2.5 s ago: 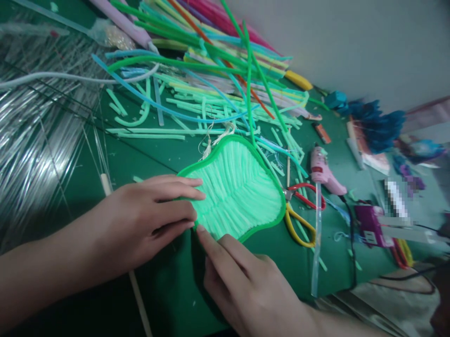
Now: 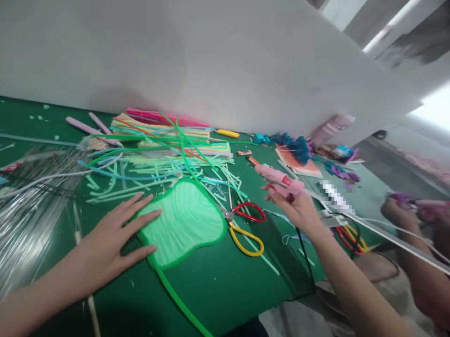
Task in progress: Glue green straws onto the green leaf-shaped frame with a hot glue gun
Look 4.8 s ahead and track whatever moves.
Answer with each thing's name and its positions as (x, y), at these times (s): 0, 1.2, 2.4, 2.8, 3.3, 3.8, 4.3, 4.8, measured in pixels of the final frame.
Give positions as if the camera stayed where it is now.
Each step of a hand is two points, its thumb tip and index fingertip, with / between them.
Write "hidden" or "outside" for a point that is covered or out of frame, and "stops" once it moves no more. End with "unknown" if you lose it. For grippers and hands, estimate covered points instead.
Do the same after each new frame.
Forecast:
pink hot glue gun: (283, 183) (209, 240) (211, 243) (205, 241) (205, 238) (200, 239) (201, 237) (205, 236)
right hand: (268, 190)/(264, 191) (204, 254)/(183, 255) (210, 255)/(213, 252) (209, 251)/(211, 248) (208, 249)/(212, 246) (202, 248)/(208, 242) (204, 246)/(209, 239) (208, 245)/(212, 238)

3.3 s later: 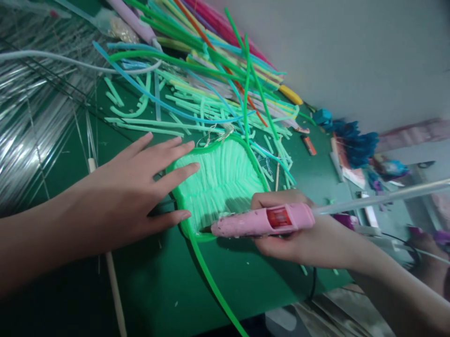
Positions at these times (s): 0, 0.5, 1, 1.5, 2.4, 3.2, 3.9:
pink hot glue gun: (264, 221) (257, 220) (259, 218) (263, 218) (270, 214) (273, 213) (279, 212)
right hand: (261, 234)/(277, 236) (253, 231)/(273, 230) (256, 228)/(276, 226) (259, 229)/(281, 226) (264, 228)/(279, 225) (265, 224)/(277, 226) (274, 225)/(282, 227)

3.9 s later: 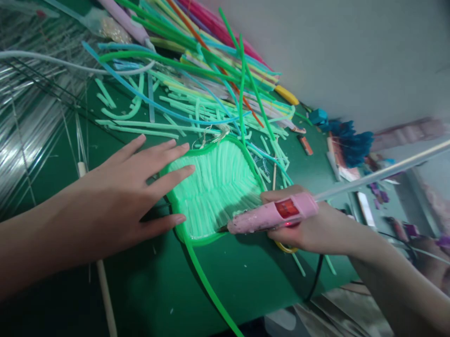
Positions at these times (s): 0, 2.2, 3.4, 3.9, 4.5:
pink hot glue gun: (276, 213) (325, 185) (265, 198) (269, 198) (273, 198)
left hand: (180, 209)/(192, 172) (181, 211)/(195, 164) stops
right hand: (270, 226)/(278, 228) (289, 202)/(318, 214) (277, 206)/(285, 217) (280, 205)/(286, 214) (285, 206)/(287, 213)

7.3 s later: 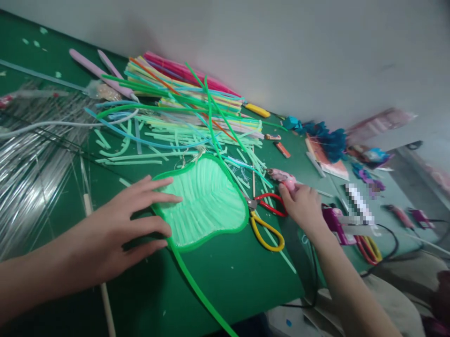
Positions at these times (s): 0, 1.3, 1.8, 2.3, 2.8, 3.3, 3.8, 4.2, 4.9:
long green fuzzy straw: (199, 292) (253, 226) (237, 205) (234, 203) (237, 207) (236, 211) (238, 214) stops
left hand: (161, 230)/(168, 235) (162, 233)/(168, 244) (166, 236)/(176, 239) (175, 248)/(185, 249) (177, 243)/(183, 245) (176, 244)/(184, 246) (177, 250)/(192, 245) (175, 245)/(181, 246) (181, 242)/(177, 242)
right hand: (281, 183)/(293, 187) (237, 242)/(219, 245) (221, 216)/(209, 226) (222, 207)/(210, 219) (224, 212)/(211, 220) (224, 215)/(211, 222) (225, 217)/(214, 223) (222, 220)/(213, 223) (226, 217)/(214, 224)

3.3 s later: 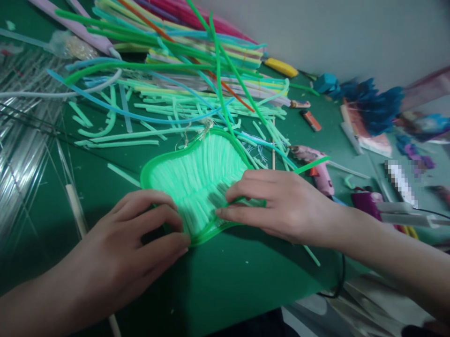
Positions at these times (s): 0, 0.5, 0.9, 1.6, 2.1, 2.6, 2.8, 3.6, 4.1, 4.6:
long green fuzzy straw: (253, 201) (256, 205) (256, 206) (255, 207) (256, 209) (257, 213) (257, 215) (257, 214) (249, 192) (260, 186)
left hand: (180, 239)/(189, 242) (181, 247)/(199, 240) (178, 242)/(185, 244) (186, 237)/(182, 236) (182, 248)/(202, 242) (186, 248)/(204, 237) (187, 250)/(205, 237) (188, 252)/(208, 231) (202, 259)/(214, 230) (208, 264)/(219, 229)
right hand: (237, 208)/(221, 213) (239, 210)/(224, 214) (235, 213)/(224, 214) (240, 210)/(224, 215) (237, 212)/(225, 214) (244, 218)/(228, 220) (248, 221)/(230, 220) (245, 216)/(228, 218) (260, 181)/(245, 175) (349, 189)/(345, 177)

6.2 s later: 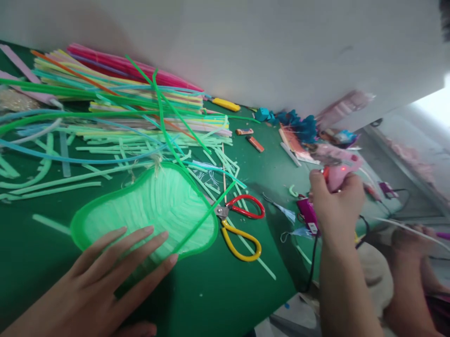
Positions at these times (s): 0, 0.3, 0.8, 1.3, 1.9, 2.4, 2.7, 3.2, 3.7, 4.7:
pink hot glue gun: (337, 164) (337, 170) (233, 217) (222, 220) (217, 223) (226, 220) (227, 220) (228, 220) (233, 221) (241, 218)
left hand: (167, 324)/(179, 261) (165, 324)/(179, 260) (165, 325)/(176, 261) (163, 324)/(173, 260) (161, 326)/(173, 259) (162, 325)/(175, 258) (160, 324)/(175, 257) stops
right hand: (311, 172)/(324, 178) (308, 180)/(327, 190) (245, 221)/(259, 238) (237, 224)/(240, 232) (234, 222)/(234, 228) (242, 222)/(241, 225) (243, 222)/(243, 226) (246, 222)/(244, 228) (251, 223)/(248, 228) (262, 220)/(257, 222)

